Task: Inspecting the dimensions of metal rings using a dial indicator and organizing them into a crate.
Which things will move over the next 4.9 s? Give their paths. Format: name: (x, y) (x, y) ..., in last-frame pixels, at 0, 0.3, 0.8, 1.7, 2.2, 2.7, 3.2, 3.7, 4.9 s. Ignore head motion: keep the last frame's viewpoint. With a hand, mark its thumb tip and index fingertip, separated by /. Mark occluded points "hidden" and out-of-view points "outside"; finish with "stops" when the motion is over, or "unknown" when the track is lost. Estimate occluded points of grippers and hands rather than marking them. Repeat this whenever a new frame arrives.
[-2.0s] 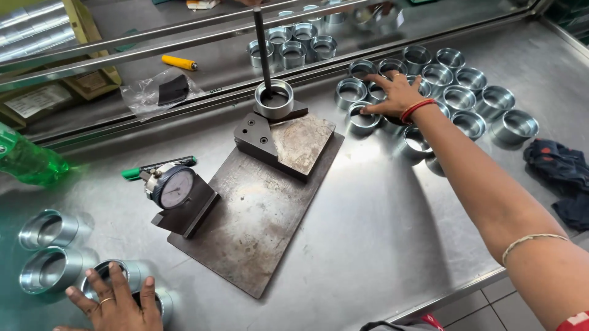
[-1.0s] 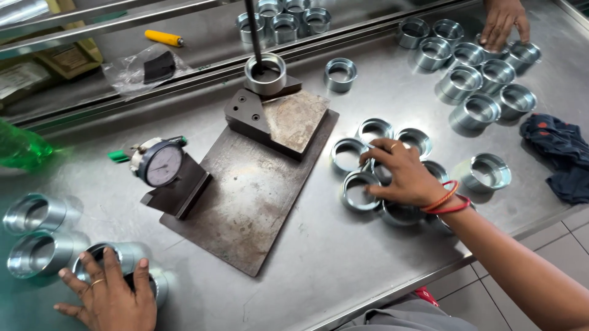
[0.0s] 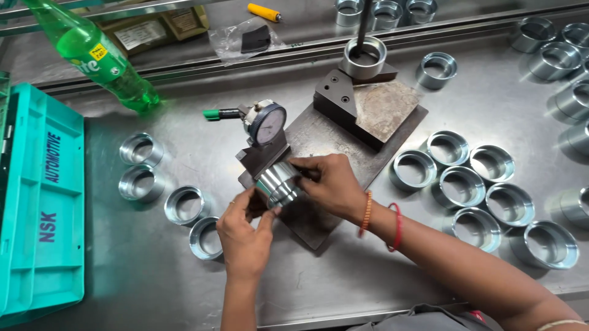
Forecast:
shiny metal ring: (279, 184) (263, 169) (265, 163) (272, 156) (284, 203) (242, 281) (189, 259) (183, 265) (183, 265)
shiny metal ring: (413, 170) (413, 170) (413, 170) (413, 170) (413, 170) (413, 170) (406, 200) (272, 191) (273, 161)
shiny metal ring: (186, 205) (186, 205) (186, 205) (186, 205) (186, 205) (181, 212) (172, 182) (167, 186) (167, 186)
shiny metal ring: (208, 238) (208, 238) (208, 238) (208, 238) (208, 238) (205, 244) (189, 218) (153, 232) (153, 232)
left hand: (276, 208)/(263, 187) (260, 192)/(244, 173) (268, 183)/(236, 158) (272, 173)/(238, 157) (235, 196)/(210, 186) (237, 231)/(206, 208) (200, 213)/(188, 185) (280, 215)/(266, 187) (274, 178)/(236, 157)
right hand: (300, 183)/(286, 165) (282, 166)/(278, 158) (286, 160)/(282, 153) (288, 155)/(284, 147) (299, 190)/(295, 183) (268, 265)/(273, 253) (399, 216)/(399, 199) (295, 184)/(279, 165) (290, 159)/(287, 154)

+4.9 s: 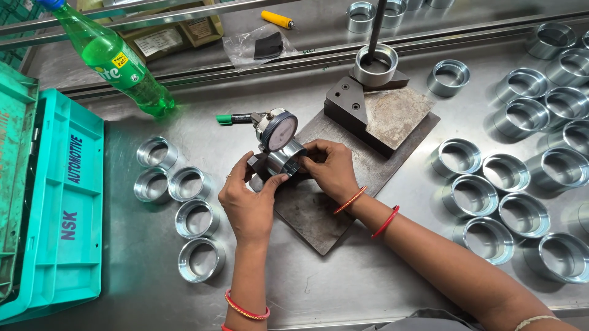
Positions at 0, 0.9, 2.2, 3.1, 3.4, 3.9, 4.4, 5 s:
shiny metal ring: (200, 260) (199, 256) (148, 252) stops
shiny metal ring: (287, 158) (260, 260) (194, 246) stops
shiny metal ring: (486, 241) (486, 241) (283, 193) (271, 167) (275, 164) (279, 163) (282, 160) (286, 176)
left hand: (288, 175)/(251, 154) (272, 236)/(240, 217) (285, 211)/(279, 188) (284, 184)/(248, 161) (286, 178)/(254, 163) (286, 176)/(253, 165) (290, 174)/(257, 166) (262, 188)/(232, 181)
right hand: (303, 157)/(299, 152) (296, 254)/(300, 241) (303, 204)/(285, 181) (298, 166)/(292, 154) (297, 166)/(292, 157) (297, 165)/(294, 154) (302, 163)/(295, 152) (306, 173)/(304, 168)

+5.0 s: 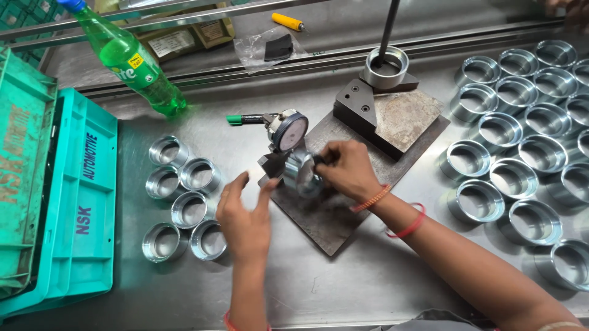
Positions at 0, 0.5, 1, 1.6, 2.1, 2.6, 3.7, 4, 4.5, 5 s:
shiny metal ring: (209, 240) (209, 240) (217, 238) (210, 249) (210, 249) (210, 249) (210, 249) (210, 249) (184, 254) (179, 239)
shiny metal ring: (480, 201) (480, 201) (498, 195) (355, 223) (295, 180) (293, 179) (303, 172) (305, 172) (290, 305) (248, 279)
shiny metal ring: (302, 172) (275, 267) (253, 244) (244, 257) (244, 257) (244, 257) (244, 257) (244, 257) (229, 260) (216, 256)
shiny metal ring: (190, 210) (190, 210) (190, 210) (190, 210) (190, 210) (190, 210) (190, 210) (190, 210) (190, 210) (173, 205)
left hand: (278, 183)/(249, 176) (285, 265)/(263, 238) (274, 246)/(240, 218) (333, 233)/(322, 201) (290, 203)/(271, 178) (290, 199)/(266, 173) (303, 187)/(273, 170) (304, 187)/(273, 172) (241, 235)/(204, 221) (221, 231)/(198, 206)
right hand: (320, 169)/(319, 164) (286, 253)/(288, 243) (471, 233)/(476, 209) (365, 229)/(346, 202) (308, 172)/(303, 159) (310, 171)/(310, 166) (317, 171)/(314, 165) (317, 168)/(313, 156) (302, 281)/(299, 278) (259, 262)/(236, 243)

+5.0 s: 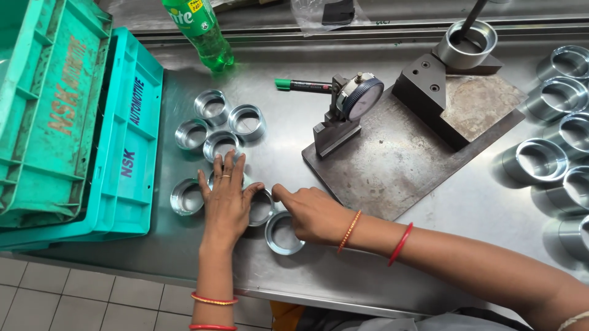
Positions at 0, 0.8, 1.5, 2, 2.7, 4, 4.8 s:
shiny metal ring: (225, 182) (212, 150) (216, 156) stops
shiny metal ring: (285, 234) (278, 190) stops
shiny metal ring: (257, 206) (235, 172) (240, 177) stops
shiny metal ring: outside outside outside (433, 219) (341, 145) (356, 138) (360, 136)
shiny metal ring: (222, 148) (221, 117) (228, 125) stops
left hand: (261, 184)/(240, 156) (236, 156)/(232, 139) (350, 186)/(346, 179) (395, 232)/(393, 196) (326, 169)/(314, 145) (352, 154)/(321, 129) (352, 152)/(323, 132)
right hand: (298, 219)/(277, 197) (363, 203)/(368, 186) (565, 298)/(578, 265) (437, 244)/(432, 202) (355, 144)/(351, 133) (361, 144)/(359, 135) (359, 145)/(360, 130)

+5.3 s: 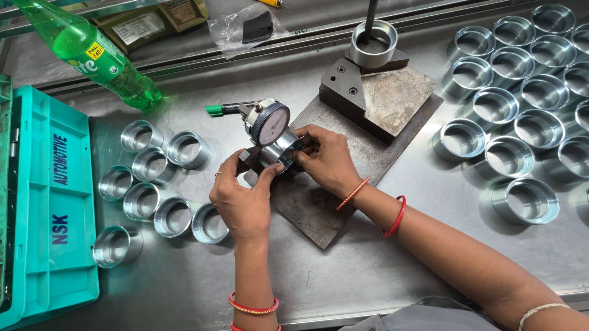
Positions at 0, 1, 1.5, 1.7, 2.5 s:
shiny metal ring: (281, 151) (266, 170) (271, 165) (270, 163) (276, 157)
left hand: (282, 166)/(250, 154) (268, 196)/(238, 161) (272, 187)/(246, 161) (274, 182)/(247, 162) (278, 173)/(253, 167)
right hand: (297, 153)/(293, 135) (285, 166)/(284, 161) (286, 159)/(285, 154) (289, 157)/(286, 149) (294, 155)/(291, 145)

